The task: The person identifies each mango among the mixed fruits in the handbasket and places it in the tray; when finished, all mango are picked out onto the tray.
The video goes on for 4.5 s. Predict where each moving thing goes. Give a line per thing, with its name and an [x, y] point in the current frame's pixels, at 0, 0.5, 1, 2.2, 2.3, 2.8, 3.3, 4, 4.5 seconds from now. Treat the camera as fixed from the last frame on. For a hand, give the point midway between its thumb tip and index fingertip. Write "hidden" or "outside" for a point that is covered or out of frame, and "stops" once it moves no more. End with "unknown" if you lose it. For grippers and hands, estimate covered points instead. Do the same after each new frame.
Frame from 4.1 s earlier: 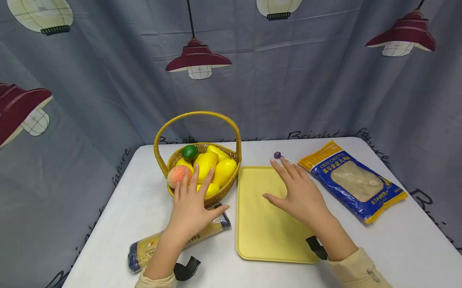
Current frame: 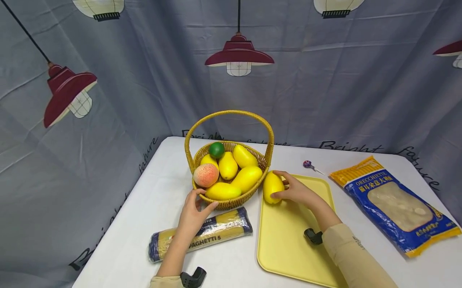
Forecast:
yellow mango: [223, 191] [223, 191] [223, 191] [221, 191] [221, 191] [219, 192] [221, 191] [243, 177] [292, 172]
right hand: [277, 183] [283, 182] [269, 173] [226, 191] [225, 191] [225, 193] [229, 192] [252, 180] [301, 176]

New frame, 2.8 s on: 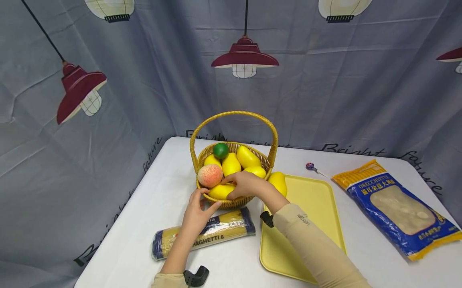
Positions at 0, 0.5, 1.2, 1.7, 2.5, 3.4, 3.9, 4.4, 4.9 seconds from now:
yellow mango: [223, 191] [225, 190] [247, 177] [296, 172] [301, 185] stops
right hand: [229, 193] [232, 191] [256, 180] [304, 176] [310, 188] [305, 189] [306, 189] [294, 177] [262, 163]

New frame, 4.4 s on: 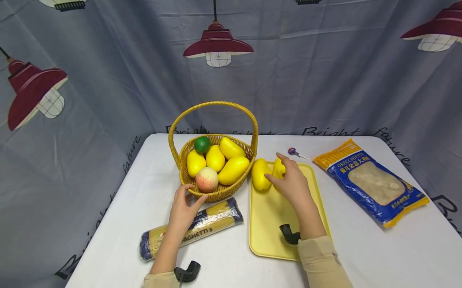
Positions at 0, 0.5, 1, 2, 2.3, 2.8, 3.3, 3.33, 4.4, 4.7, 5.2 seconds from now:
yellow mango: [232, 149] [232, 149] [228, 147] [225, 148] [225, 148] [224, 142] [223, 133] [223, 133] [288, 145] [308, 155] [304, 173]
right hand: [277, 165] [246, 154] [231, 144] [229, 147] [229, 146] [228, 141] [226, 132] [226, 132] [295, 139] [317, 146] [313, 164]

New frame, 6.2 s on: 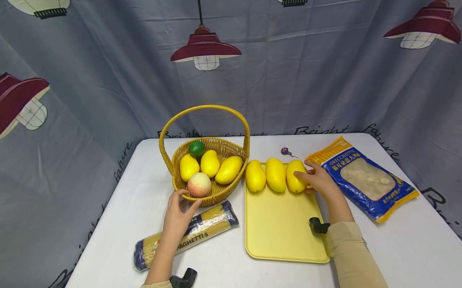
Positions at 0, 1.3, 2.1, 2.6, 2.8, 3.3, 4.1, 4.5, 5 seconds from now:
yellow mango: [210, 163] [210, 163] [210, 163] [210, 163] [210, 163] [207, 163] [208, 162] [210, 159] [217, 156]
right hand: [305, 167] [292, 153] [224, 152] [213, 153] [211, 154] [209, 159] [211, 158] [212, 155] [220, 151]

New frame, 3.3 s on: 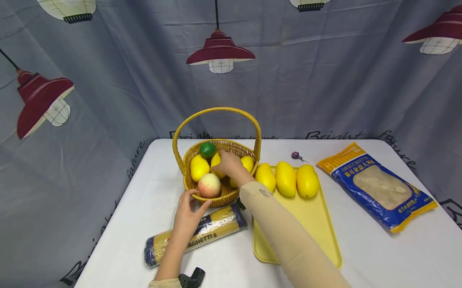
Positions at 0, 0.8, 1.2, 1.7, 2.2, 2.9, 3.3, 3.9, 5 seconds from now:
yellow mango: [217, 164] [218, 163] [220, 160] [227, 158] [252, 168] [267, 215] [267, 219] [265, 220] [268, 225]
right hand: [219, 160] [221, 159] [223, 157] [231, 153] [259, 165] [275, 213] [275, 216] [270, 217] [253, 166]

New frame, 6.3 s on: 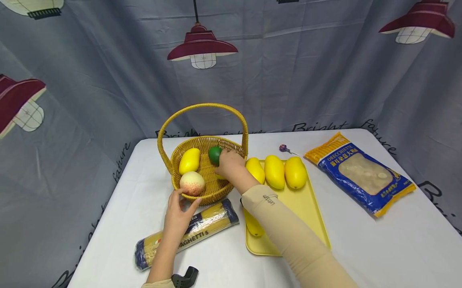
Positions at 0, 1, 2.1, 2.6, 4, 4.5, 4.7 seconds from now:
yellow mango: hidden [219, 162] [217, 160] [227, 155] [280, 211] stops
right hand: [224, 162] [221, 162] [219, 155] [229, 151] [283, 209] stops

